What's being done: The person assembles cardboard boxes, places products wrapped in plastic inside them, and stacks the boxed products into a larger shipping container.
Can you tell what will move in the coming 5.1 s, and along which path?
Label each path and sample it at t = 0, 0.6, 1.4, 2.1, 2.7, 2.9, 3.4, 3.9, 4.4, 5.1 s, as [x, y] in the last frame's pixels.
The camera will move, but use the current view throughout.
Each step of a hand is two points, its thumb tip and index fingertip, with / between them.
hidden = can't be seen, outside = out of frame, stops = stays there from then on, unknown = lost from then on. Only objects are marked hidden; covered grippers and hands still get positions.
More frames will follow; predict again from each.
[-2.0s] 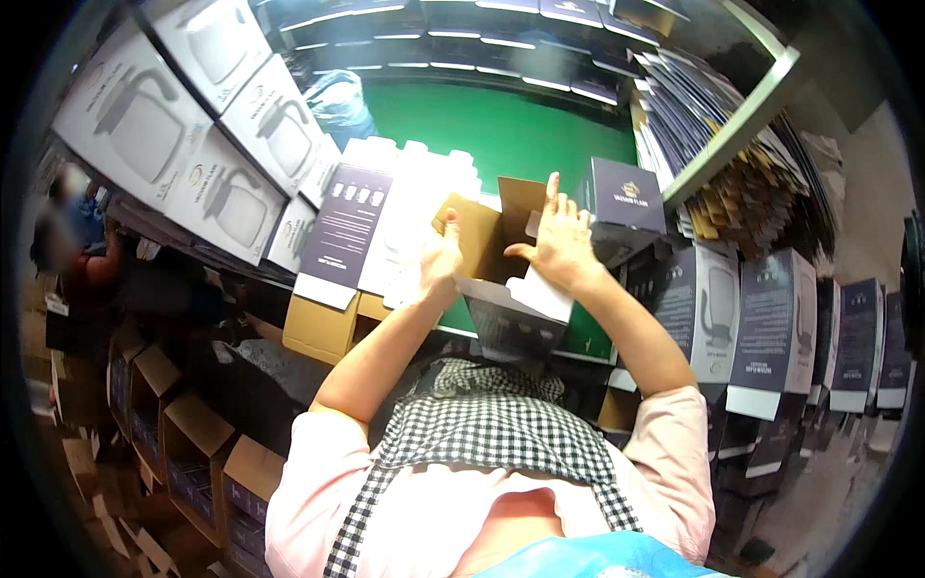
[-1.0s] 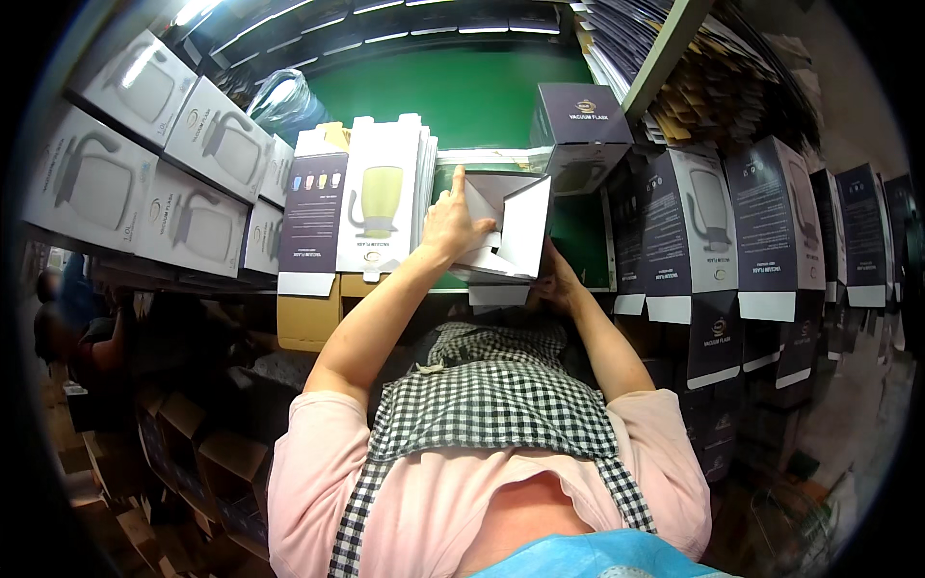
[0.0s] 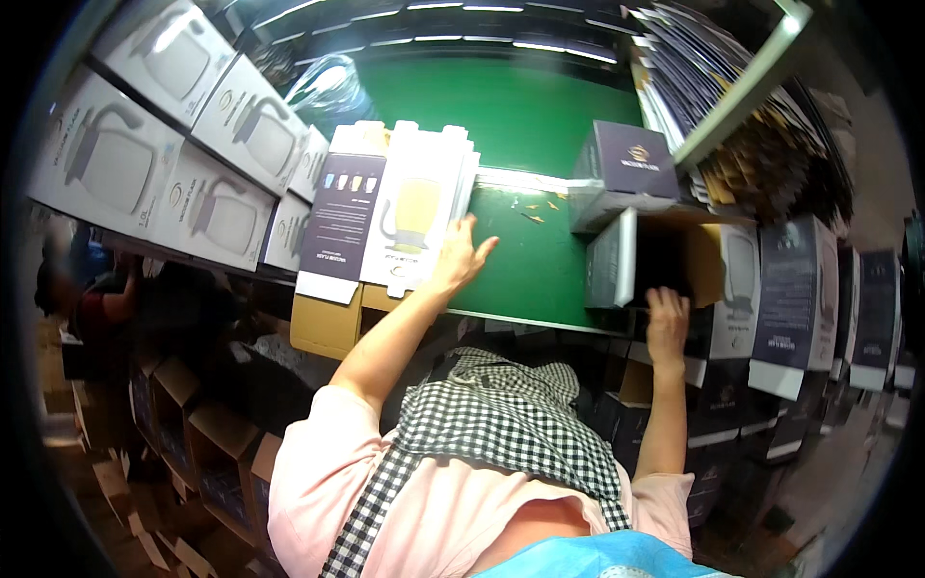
purple and white vacuum flask box: [653, 263] [672, 240] stops
purple and white vacuum flask box: [369, 220] [350, 226] [522, 275] [378, 349] [431, 318] [507, 290] [440, 308] [413, 313] [505, 291] [556, 227]
left hand: [486, 237]/[465, 219] [445, 248]/[433, 222] [486, 130]/[496, 130] [431, 150]/[426, 131] [484, 102]/[450, 64] [468, 126]/[475, 83] [567, 307]/[491, 157] [474, 228]/[479, 170] [420, 182]/[423, 174] [556, 181]/[538, 139]
right hand: [654, 307]/[654, 291] [473, 260]/[470, 243] [611, 35]/[557, 12] [689, 141]/[533, 67] [495, 241]/[498, 168] [650, 151]/[617, 118] [586, 157]/[528, 115] [555, 154]/[535, 98] [589, 132]/[556, 73] [582, 268]/[573, 222]

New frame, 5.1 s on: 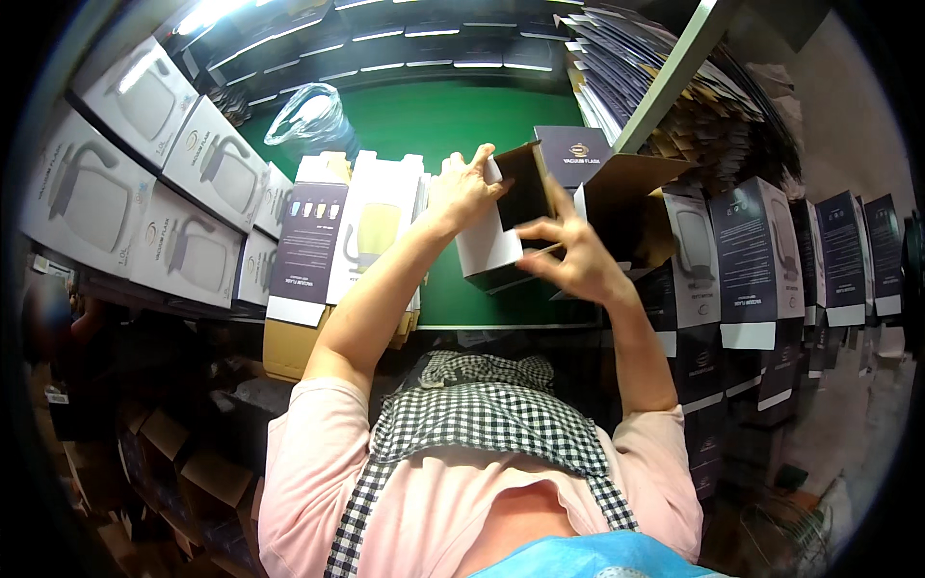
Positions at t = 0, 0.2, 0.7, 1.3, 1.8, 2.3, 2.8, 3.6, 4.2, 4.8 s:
purple and white vacuum flask box: [509, 221] [516, 222] [524, 231] [525, 231] [427, 165] [503, 153] [510, 155] [477, 265] [489, 205] [467, 223]
blue flask in plastic bag: [312, 123] [312, 123] [312, 123] [312, 123] [312, 123] [312, 123] [357, 106] [506, 154] [495, 189] hidden
left hand: [507, 182]/[487, 145] [515, 195]/[500, 140] [515, 205]/[522, 182] [449, 228]/[457, 247] [364, 176]/[358, 152] [437, 158]/[437, 146] [323, 116]/[321, 116] [454, 175]/[457, 165] [485, 218]/[465, 199] [414, 227]/[428, 192]
right hand: [539, 257]/[525, 216] [536, 271]/[535, 226] [546, 208]/[593, 161] [516, 227]/[521, 177] [551, 268]/[572, 230] [505, 248]/[528, 208] [504, 222]/[511, 189] [488, 283]/[482, 263] [469, 231]/[486, 202] [493, 257]/[493, 220]

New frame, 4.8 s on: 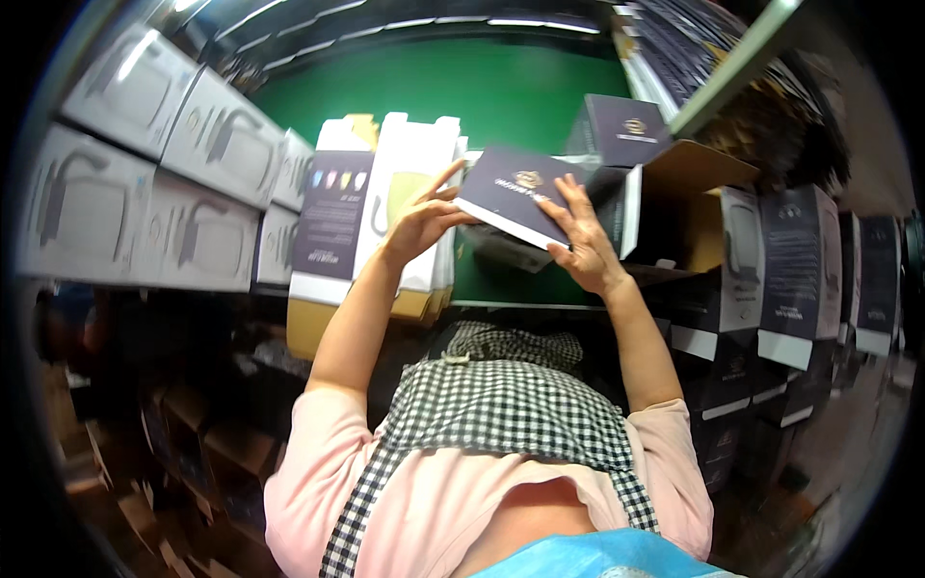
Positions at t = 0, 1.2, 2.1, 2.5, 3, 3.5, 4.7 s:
purple and white vacuum flask box: [516, 205] [521, 215] [525, 199] [527, 199] [528, 199] [527, 181] [532, 126]
left hand: [457, 206]/[472, 166] [510, 207]/[488, 173] [501, 176]/[490, 167] [500, 178]/[496, 171] [497, 175]/[495, 173] [504, 169]/[488, 163] [385, 142]/[368, 123]
right hand: [544, 245]/[544, 202] [533, 236]/[533, 192] [513, 244]/[509, 230] [516, 249]/[518, 238] [519, 251]/[519, 242] [525, 219]/[565, 187] [496, 204]/[513, 179]

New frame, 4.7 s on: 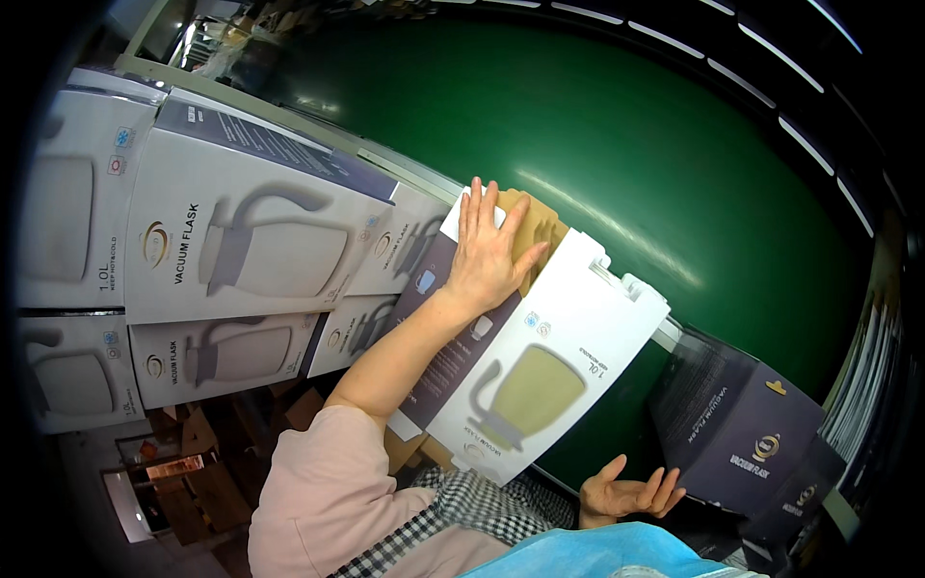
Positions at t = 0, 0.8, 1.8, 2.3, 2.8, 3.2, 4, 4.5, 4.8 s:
row of three purple flask boxes: hidden hidden outside [614, 566] [567, 577] [576, 510] [374, 424] [345, 428] [373, 459]
left hand: [538, 246]/[523, 199] [692, 414]/[688, 342] [654, 563]/[666, 534] [666, 555]/[691, 533] outside/[633, 543] [500, 545]/[524, 503] [322, 439]/[329, 425] [323, 475]/[331, 470] [361, 504]/[371, 503]
right hand: [618, 455]/[653, 463] outside outside outside outside/[621, 568] [610, 492]/[613, 470] [376, 363]/[388, 361] [334, 394]/[347, 393] [338, 414]/[350, 413]

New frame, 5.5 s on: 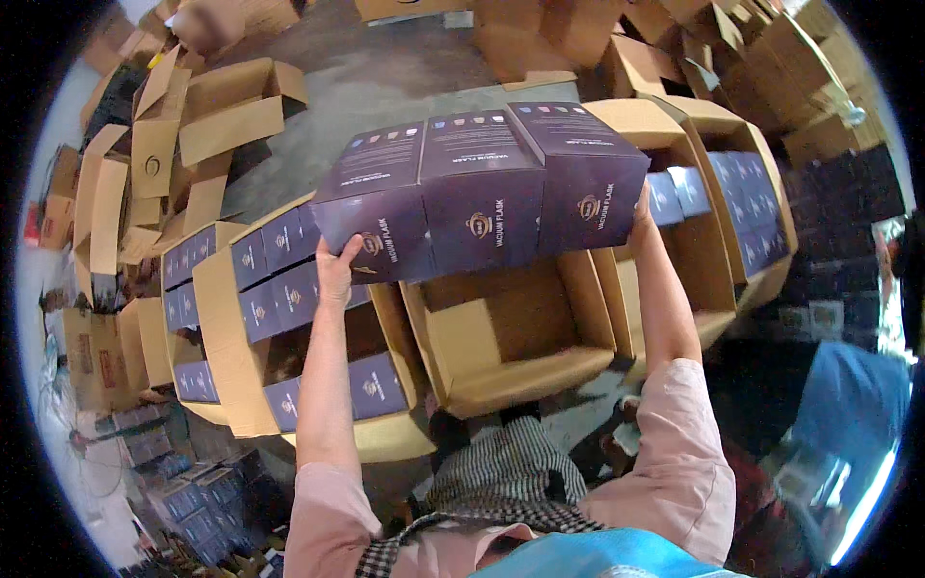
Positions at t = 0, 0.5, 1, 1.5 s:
row of three purple flask boxes: [480, 199] [440, 187] [460, 172] [460, 172]
left hand: [359, 237]/[348, 224] [349, 199]/[349, 211] [456, 215]/[430, 185] [415, 296]/[380, 284]
right hand: [627, 163]/[606, 160] [554, 110]/[535, 118] [518, 179]/[534, 153] [529, 269]/[517, 260]

